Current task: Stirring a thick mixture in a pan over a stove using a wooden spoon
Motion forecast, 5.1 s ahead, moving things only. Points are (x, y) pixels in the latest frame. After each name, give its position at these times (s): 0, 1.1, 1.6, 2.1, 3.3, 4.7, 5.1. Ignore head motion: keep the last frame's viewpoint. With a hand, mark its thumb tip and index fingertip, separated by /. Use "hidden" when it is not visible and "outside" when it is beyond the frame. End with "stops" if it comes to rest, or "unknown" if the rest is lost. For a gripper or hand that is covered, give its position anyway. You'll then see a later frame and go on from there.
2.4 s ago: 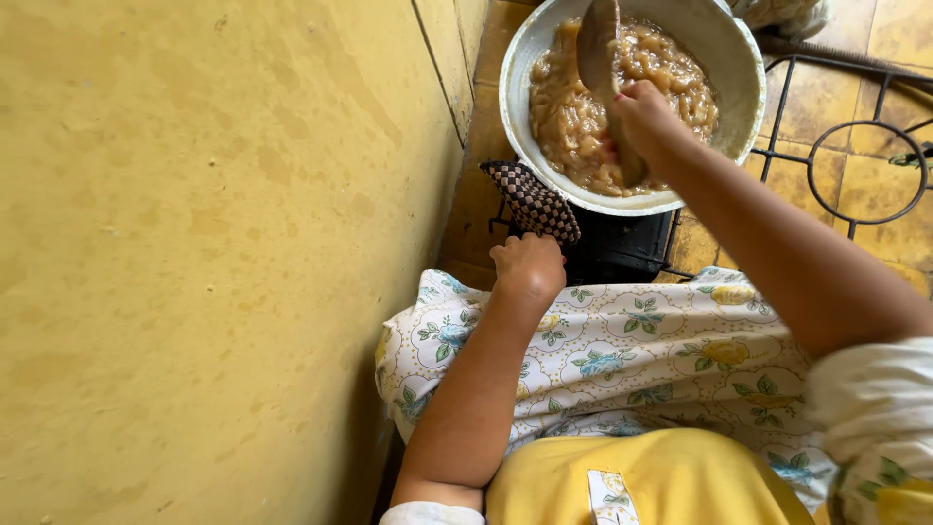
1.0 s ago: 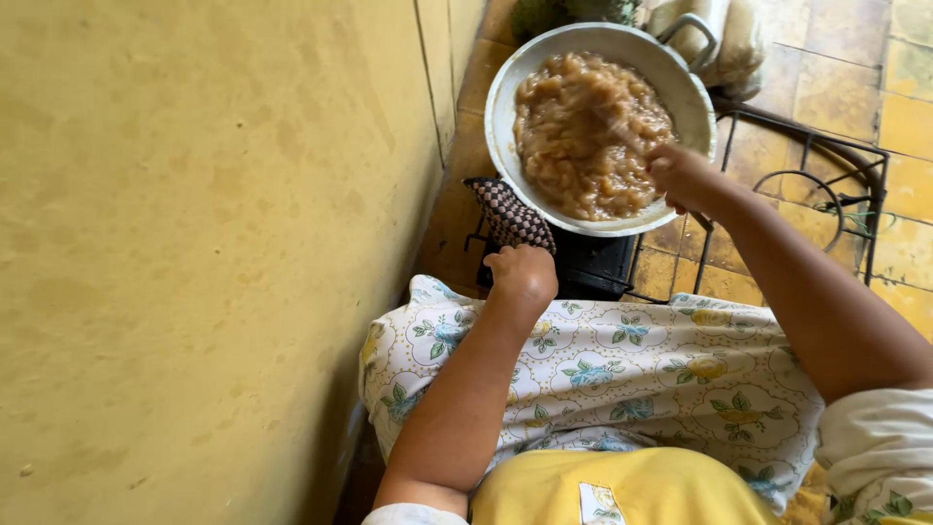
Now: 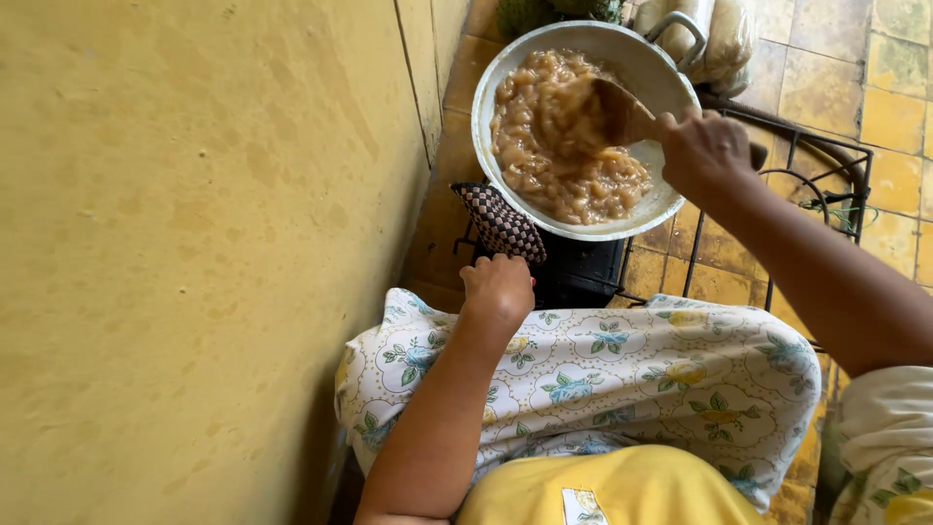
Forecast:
wooden spoon: (653, 127) (682, 118) (642, 206) (622, 160) (661, 154) (675, 140) (654, 158)
left hand: (527, 284)/(513, 276) (527, 289)/(515, 282) (528, 300)/(513, 291) (510, 281)/(493, 270) (506, 262)/(469, 240) (501, 263)/(486, 271) (504, 253)/(478, 256)
right hand: (680, 156)/(680, 141) (723, 125)/(724, 120) (660, 224)/(667, 211) (633, 164)/(632, 163) (702, 192)/(703, 176) (696, 177)/(695, 164) (684, 171)/(684, 176)

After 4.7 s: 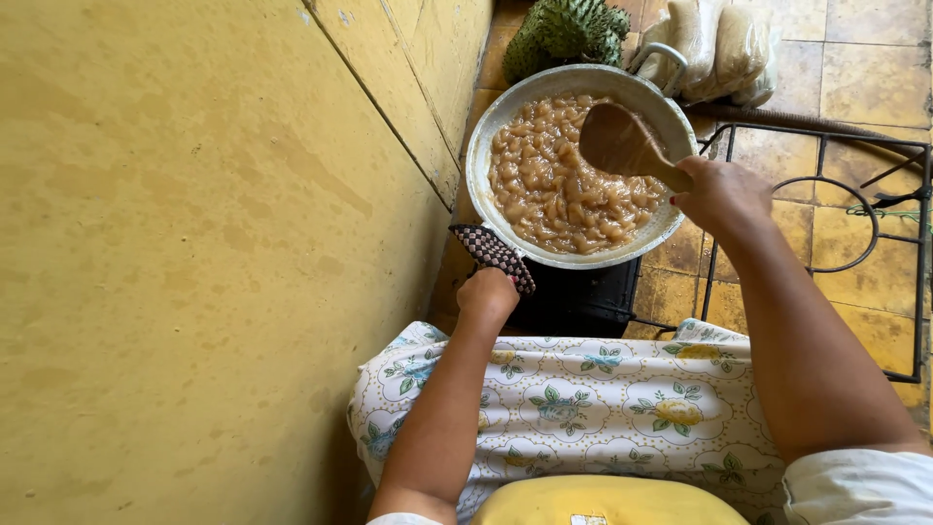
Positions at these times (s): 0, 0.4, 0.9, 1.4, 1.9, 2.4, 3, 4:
wooden spoon: (650, 160) (627, 180) (597, 187) (577, 212) (604, 187) (629, 211) (592, 160) (639, 141)
left hand: (506, 288)/(495, 296) (511, 279)/(489, 283) (506, 283)/(478, 273) (516, 279)/(482, 268) stops
right hand: (674, 192)/(675, 180) (654, 190)/(661, 193) (647, 211)/(629, 193) (621, 231)/(610, 213) (645, 199)/(638, 195) (677, 219)/(667, 215) (649, 191)/(623, 173) (682, 176)/(662, 156)

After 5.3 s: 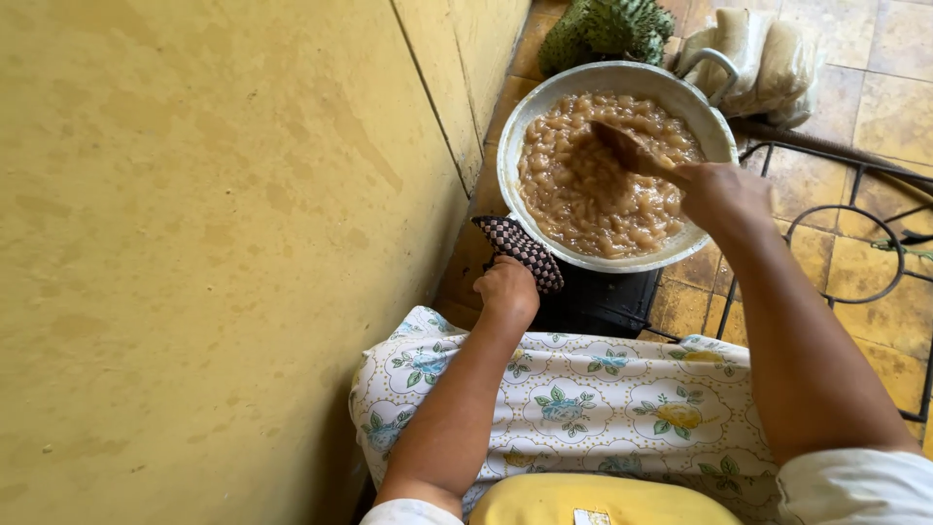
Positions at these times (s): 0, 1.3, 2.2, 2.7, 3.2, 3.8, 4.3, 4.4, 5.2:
wooden spoon: (649, 163) (671, 201) (699, 198) (681, 186) (649, 182) (648, 207) (604, 207) (605, 203) (625, 180)
left hand: (516, 280)/(496, 261) (518, 281)/(495, 260) (529, 281)/(496, 262) (522, 283)/(495, 261) (524, 283)/(499, 263) (527, 284)/(504, 266) (540, 283)/(507, 265) (540, 285)/(507, 267) (534, 292)/(505, 268)
right hand: (688, 192)/(673, 174) (723, 221)/(714, 209) (755, 216)/(745, 206) (738, 204)/(724, 195) (705, 202)/(686, 189) (706, 225)/(693, 212) (666, 218)/(642, 204) (667, 215)/(640, 199) (682, 197)/(658, 184)

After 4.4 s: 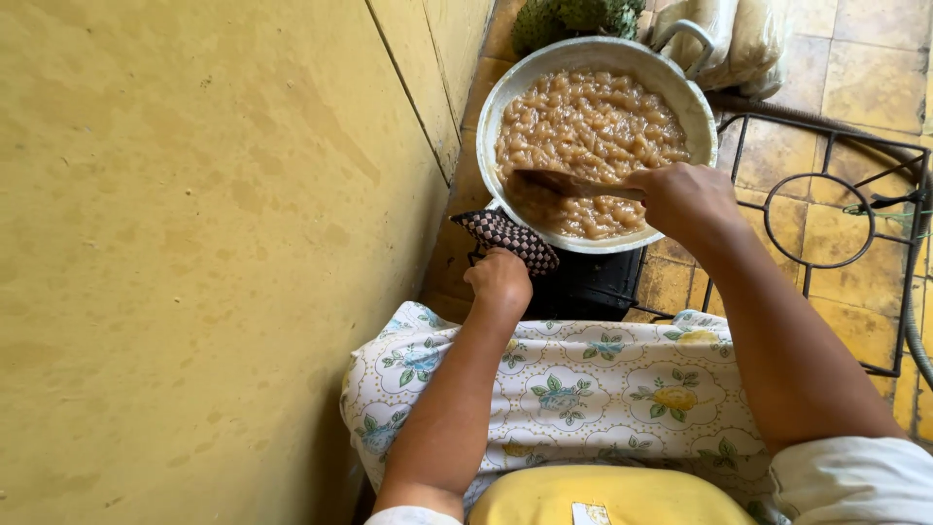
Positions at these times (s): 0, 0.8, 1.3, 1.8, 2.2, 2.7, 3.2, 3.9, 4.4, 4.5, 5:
wooden spoon: (590, 187) (609, 162) (646, 143) (625, 149) (659, 152) (687, 136) (662, 172) (656, 175) (703, 153) (678, 157) (646, 135)
left hand: (526, 272)/(491, 254) (520, 279)/(489, 256) (517, 275)/(485, 255) (513, 268)/(478, 255) (514, 271)/(481, 252) (517, 273)/(483, 257) (511, 270)/(484, 263) (515, 256)/(488, 256) (501, 252)/(480, 254) stops
right hand: (652, 197)/(625, 181) (667, 179)/(643, 166) (698, 173)/(680, 158) (671, 173)/(652, 155) (702, 177)/(689, 165) (739, 179)/(725, 159) (713, 194)/(704, 184) (715, 181)/(715, 177) (739, 176)/(749, 173) (699, 181)/(709, 167) (691, 140)/(696, 132)

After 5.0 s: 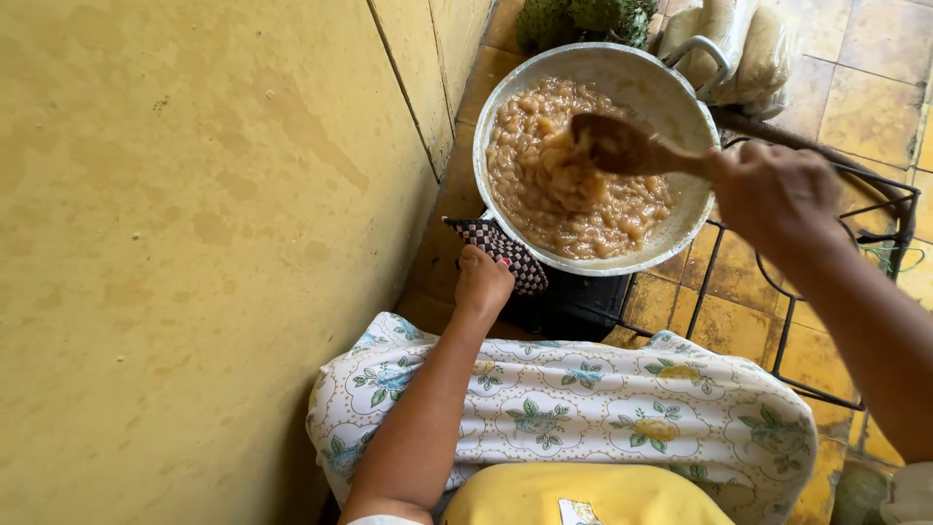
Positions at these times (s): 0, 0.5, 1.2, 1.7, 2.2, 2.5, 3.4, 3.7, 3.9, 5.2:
wooden spoon: (663, 156) (697, 224) (680, 260) (712, 270) (712, 270) (699, 228) (643, 205) (710, 184) (715, 223) (642, 206)
checkered pot holder: (499, 252) (500, 249) (505, 246) (519, 227) (509, 222) (503, 243) (501, 251) (492, 246) stops
metal pan of thick brown mixture: (598, 157) (598, 157) (598, 157) (598, 144) (599, 134) (589, 143) (595, 158) (586, 150) (588, 149) (590, 139)
left hand: (500, 261)/(476, 260) (498, 259)/(482, 255) (482, 238)/(482, 244) (497, 216)/(501, 220) (494, 219)/(499, 218) (504, 248)/(490, 238) (488, 249)/(474, 245) stops
right hand: (712, 168)/(717, 157) (726, 257)/(741, 244) (692, 311)/(697, 283) (690, 342)/(689, 326) (698, 334)/(700, 318) (709, 253)/(732, 219) (676, 227)/(683, 221) (760, 187)/(790, 209) (769, 244)/(786, 258) (670, 237)/(682, 247)

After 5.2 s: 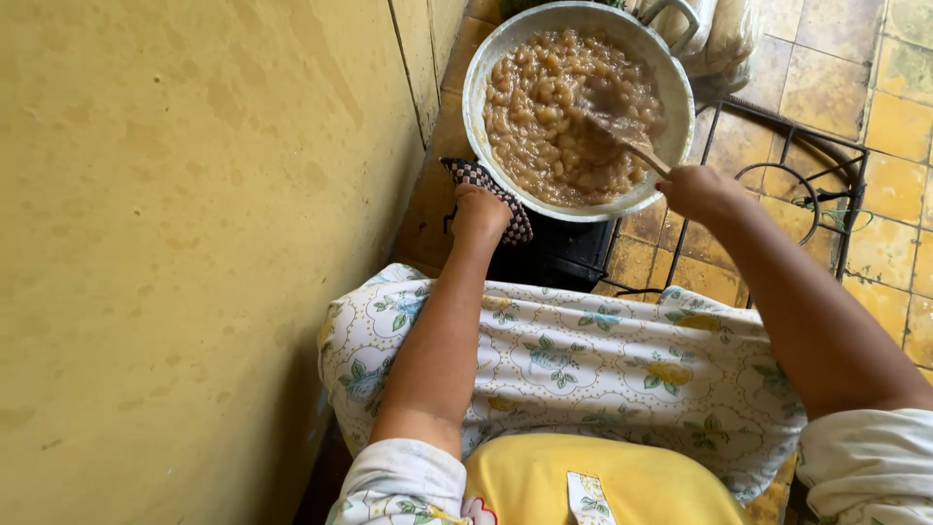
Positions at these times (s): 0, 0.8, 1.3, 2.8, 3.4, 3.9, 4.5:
wooden spoon: (639, 150) (672, 143) (731, 120) (720, 105) (717, 157) (694, 153) (668, 150)
left hand: (491, 203)/(468, 200) (492, 225)/(456, 197) (490, 224)/(471, 222) (493, 225)/(478, 225) (502, 227)/(479, 221) stops
right hand: (662, 184)/(671, 196) (717, 162)/(717, 161) (762, 153)/(754, 158) (758, 128)/(780, 141) (740, 187)/(761, 188) (730, 182)/(757, 191) (735, 184)/(750, 176)

